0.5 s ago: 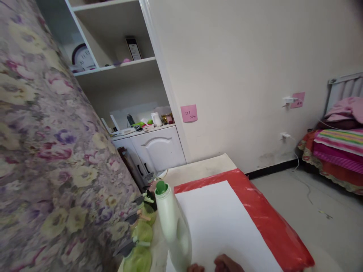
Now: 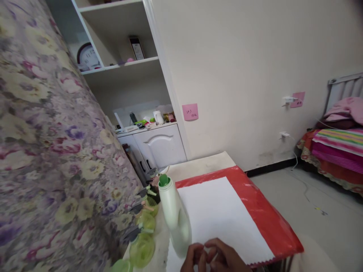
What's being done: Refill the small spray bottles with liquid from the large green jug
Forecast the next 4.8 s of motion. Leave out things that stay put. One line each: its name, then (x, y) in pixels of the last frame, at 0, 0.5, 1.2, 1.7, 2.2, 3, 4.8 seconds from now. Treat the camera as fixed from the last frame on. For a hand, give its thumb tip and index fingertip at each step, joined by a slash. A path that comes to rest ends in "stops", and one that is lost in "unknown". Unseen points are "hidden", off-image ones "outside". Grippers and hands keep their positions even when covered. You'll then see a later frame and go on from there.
right hand: (211, 264)/(204, 247) (214, 231)/(204, 237) (210, 203)/(209, 245) (210, 201)/(210, 239) (213, 201)/(212, 239) (221, 199)/(219, 234) outside/(206, 265)

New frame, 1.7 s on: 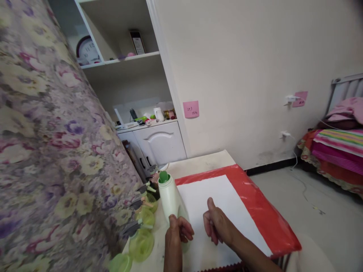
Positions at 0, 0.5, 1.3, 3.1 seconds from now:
left hand: (172, 214)/(191, 232) (176, 212)/(195, 232) (186, 206)/(203, 226) (141, 245)/(133, 251)
right hand: (210, 198)/(209, 236) (213, 198)/(212, 235) (221, 197)/(218, 231) outside/(204, 261)

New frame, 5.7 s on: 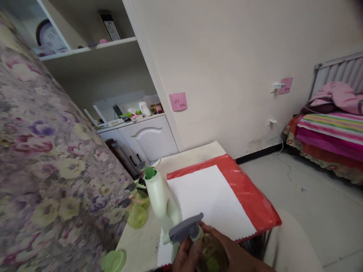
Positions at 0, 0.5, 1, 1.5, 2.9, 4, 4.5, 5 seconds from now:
large pale green jug: (163, 204) (163, 204) (163, 204) (163, 204) (149, 196) hidden hidden (241, 198)
small yellow-green spray bottle body: (211, 255) (213, 251) (219, 212) (209, 194) (205, 196) stops
grey trigger spray head with tube: (185, 229) (156, 211) (156, 223) (174, 223) (133, 236) (169, 210) (163, 205) (163, 205)
left hand: (199, 237)/(202, 228) (174, 217)/(176, 207) (171, 225)/(171, 217) (184, 230)/(183, 223) (142, 239)/(147, 242) (169, 216)/(164, 218) (178, 189)/(181, 186) (200, 198)/(200, 194)
right hand: outside/(197, 231) outside/(207, 229) (216, 226)/(218, 199) (208, 203)/(212, 185) (159, 204)/(167, 208) unknown

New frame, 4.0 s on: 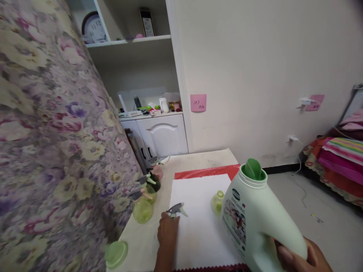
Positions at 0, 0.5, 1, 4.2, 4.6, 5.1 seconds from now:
large pale green jug: hidden hidden (273, 217) (258, 197) (258, 197) hidden
left hand: (176, 216)/(170, 217) (197, 191)/(198, 189) (216, 205)/(215, 201) (214, 197)/(216, 193) stops

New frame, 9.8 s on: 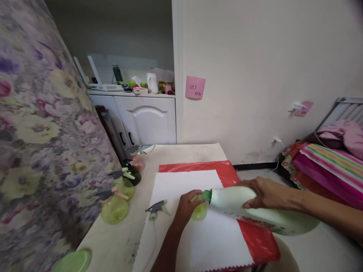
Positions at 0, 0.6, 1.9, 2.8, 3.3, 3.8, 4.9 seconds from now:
large pale green jug: (261, 210) (261, 210) (261, 209) (261, 209) (261, 210) (261, 209) (251, 202)
right hand: (248, 206)/(235, 189) (248, 207)/(236, 190) (249, 206)/(236, 191) (249, 205)/(236, 192) (249, 206)/(238, 193) (249, 205)/(236, 193) (259, 194)/(254, 177)

